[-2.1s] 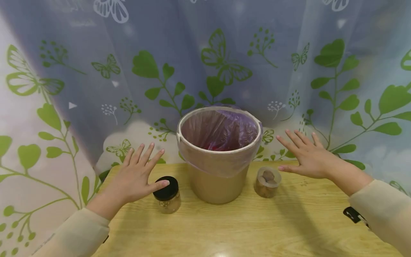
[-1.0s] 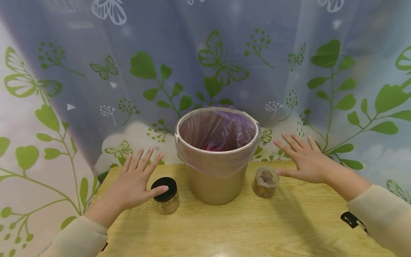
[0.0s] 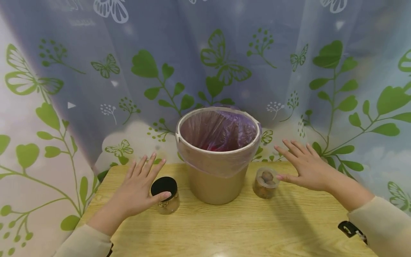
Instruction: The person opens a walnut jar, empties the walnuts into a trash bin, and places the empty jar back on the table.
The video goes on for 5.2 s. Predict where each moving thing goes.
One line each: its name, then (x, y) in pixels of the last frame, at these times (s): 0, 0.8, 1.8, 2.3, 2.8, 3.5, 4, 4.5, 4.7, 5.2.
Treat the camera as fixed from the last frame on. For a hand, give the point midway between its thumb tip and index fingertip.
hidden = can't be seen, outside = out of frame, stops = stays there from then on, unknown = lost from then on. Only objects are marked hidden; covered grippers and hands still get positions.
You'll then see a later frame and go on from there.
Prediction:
left hand: (169, 174) (168, 174) (164, 177) (163, 179) (162, 180) (162, 180) (162, 181) (164, 183) unknown
right hand: (272, 159) (275, 159) (274, 163) (275, 165) (274, 169) (273, 172) (272, 176) (270, 177) stops

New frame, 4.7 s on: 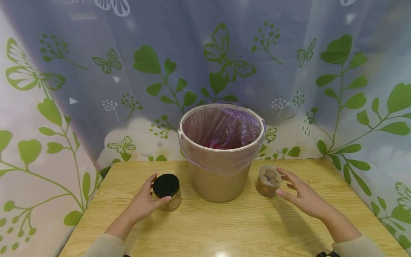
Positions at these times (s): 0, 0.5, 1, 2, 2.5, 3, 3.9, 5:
clear plastic jar of walnuts: (170, 199) (170, 199) (169, 199) (171, 200) (174, 203) (177, 205) (188, 207) (205, 206)
round black jar lid: (166, 186) (166, 186) (166, 186) (168, 187) (171, 190) (173, 193) (183, 195) (196, 194)
right hand: (274, 177) (273, 179) (269, 182) (265, 186) (262, 187) (259, 188) (252, 189) (244, 188)

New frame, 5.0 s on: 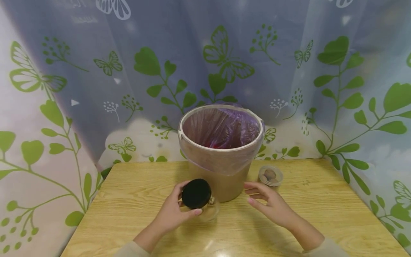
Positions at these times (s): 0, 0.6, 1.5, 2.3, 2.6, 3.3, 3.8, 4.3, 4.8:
clear plastic jar of walnuts: (205, 205) (214, 202) (221, 200) (224, 199) (225, 198) (226, 202) stops
round black jar lid: (196, 193) (203, 191) (209, 191) (208, 190) (209, 190) (209, 193) stops
left hand: (197, 191) (203, 189) (208, 189) stops
right hand: (243, 188) (240, 188) (232, 190) (225, 193) (225, 194) stops

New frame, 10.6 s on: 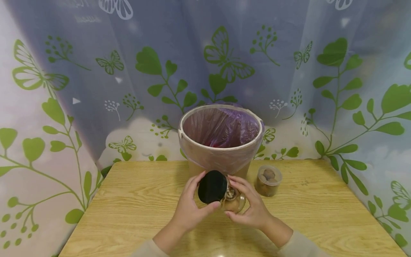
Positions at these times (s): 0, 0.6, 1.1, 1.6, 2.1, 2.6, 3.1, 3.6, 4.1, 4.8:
round black jar lid: (213, 187) (213, 188) (213, 187) (213, 188) (213, 188) (213, 187) (213, 186) (208, 184) (200, 185) (197, 187)
left hand: (213, 183) (213, 184) (213, 184) (212, 184) (213, 186) (215, 184) (214, 182) (210, 180) (203, 180) (199, 181)

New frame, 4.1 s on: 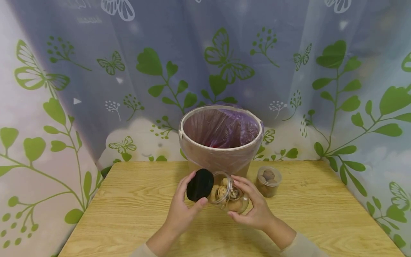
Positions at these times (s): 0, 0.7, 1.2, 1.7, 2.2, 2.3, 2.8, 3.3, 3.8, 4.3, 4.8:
round black jar lid: (200, 186) (197, 187) (190, 187) (184, 191) (183, 195) (183, 197) (179, 197) (175, 196) (172, 198) (170, 201) (168, 202)
left hand: (203, 181) (199, 181) (191, 182) (185, 184) (186, 190) (186, 191) (181, 193) (178, 191) (176, 193) (173, 196) (172, 197)

